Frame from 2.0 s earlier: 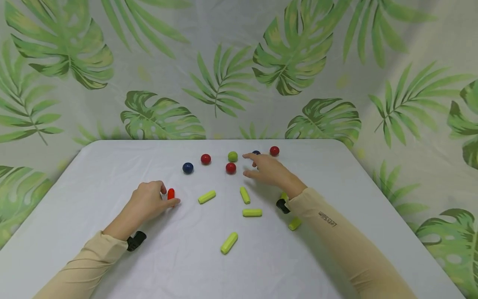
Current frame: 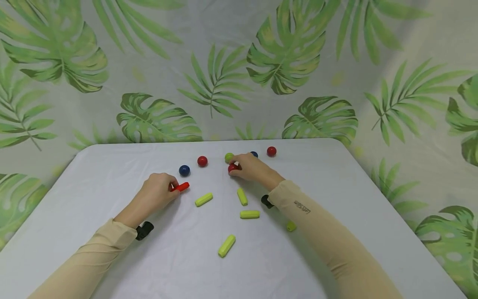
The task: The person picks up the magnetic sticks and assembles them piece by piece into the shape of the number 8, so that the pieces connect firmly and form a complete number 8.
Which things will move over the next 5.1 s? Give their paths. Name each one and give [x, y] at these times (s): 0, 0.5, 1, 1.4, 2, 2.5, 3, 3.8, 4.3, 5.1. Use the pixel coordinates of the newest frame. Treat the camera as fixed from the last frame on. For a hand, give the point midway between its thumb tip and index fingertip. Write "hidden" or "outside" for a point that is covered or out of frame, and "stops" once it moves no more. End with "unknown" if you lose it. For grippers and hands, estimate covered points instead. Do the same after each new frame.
red magnetic stick: [181, 188] [199, 177] [216, 173] [227, 171] [238, 173] stops
red magnetic ball: [233, 169] [240, 168] [246, 170] [248, 170] [252, 171] stops
left hand: [183, 191] [200, 179] [216, 174] [228, 172] [237, 173] [240, 172] [240, 172] [232, 161] [215, 153] [209, 158]
right hand: [233, 169] [240, 169] [246, 170] [249, 172] [253, 172] stops

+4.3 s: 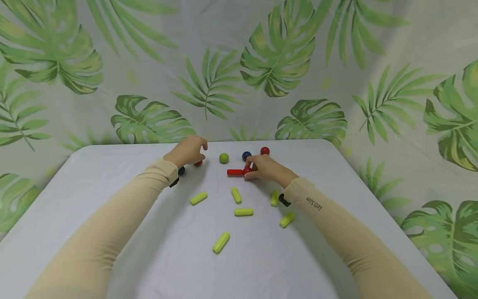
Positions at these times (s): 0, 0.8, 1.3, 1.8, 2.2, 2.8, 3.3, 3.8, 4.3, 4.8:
red magnetic ball: [198, 162] [198, 161] [198, 162] [204, 163] [209, 166] [219, 170] stops
left hand: [209, 154] [204, 159] [203, 161] [208, 163] [213, 165] [223, 170] stops

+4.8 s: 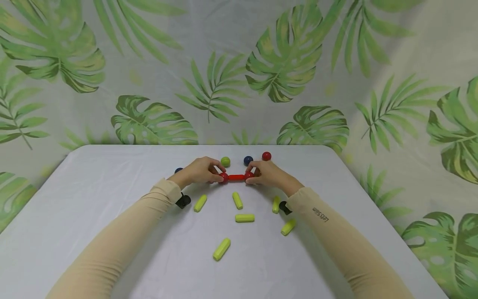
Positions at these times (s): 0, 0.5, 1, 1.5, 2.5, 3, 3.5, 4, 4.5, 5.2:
yellow-green magnetic stick: [238, 200] [238, 200] [238, 200] [238, 200] [237, 200] [237, 200] [235, 200] [233, 199] [231, 198] [226, 192]
right hand: [250, 178] [250, 178] [251, 177] [252, 179] [240, 198] [239, 198] [237, 200] [237, 203] [235, 201] [230, 194]

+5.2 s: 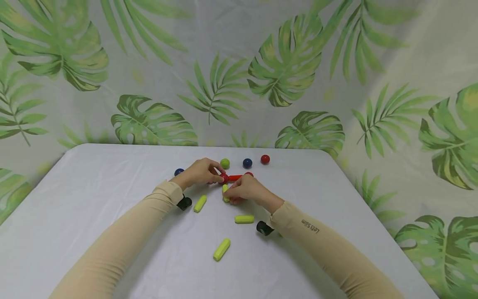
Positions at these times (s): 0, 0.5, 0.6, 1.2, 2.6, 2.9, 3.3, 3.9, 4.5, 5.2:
right hand: [230, 195] [229, 194] [229, 193] [229, 191] [232, 189] [237, 182] [241, 165] [235, 157] [230, 159] [228, 164]

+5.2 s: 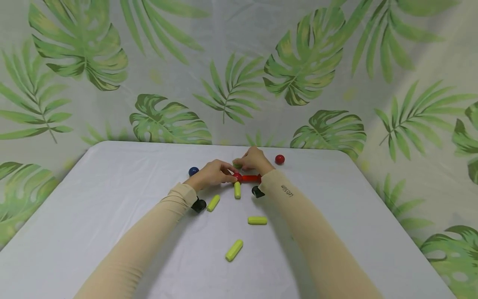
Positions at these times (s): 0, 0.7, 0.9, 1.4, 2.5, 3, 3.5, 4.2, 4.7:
green magnetic ball: [238, 164] [240, 160] [241, 159] [247, 160] [249, 179] [247, 191] [241, 197] stops
right hand: [241, 164] [243, 161] [245, 160] [250, 161] [252, 179] [251, 191] [246, 198] stops

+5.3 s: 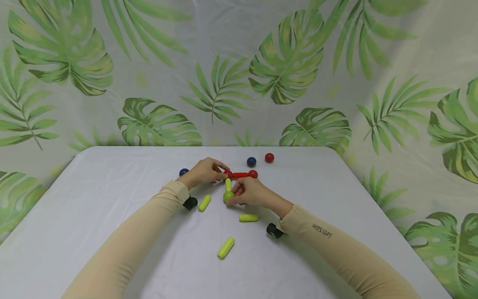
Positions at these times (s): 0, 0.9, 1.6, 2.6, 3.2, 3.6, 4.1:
yellow-green magnetic stick: [249, 218] [249, 218] [249, 218] [248, 217] [249, 208] [248, 201] [247, 198]
left hand: [232, 174] [231, 181] [233, 196] stops
right hand: [234, 198] [239, 200] [251, 211] [255, 218] [255, 210] [254, 203] [253, 200]

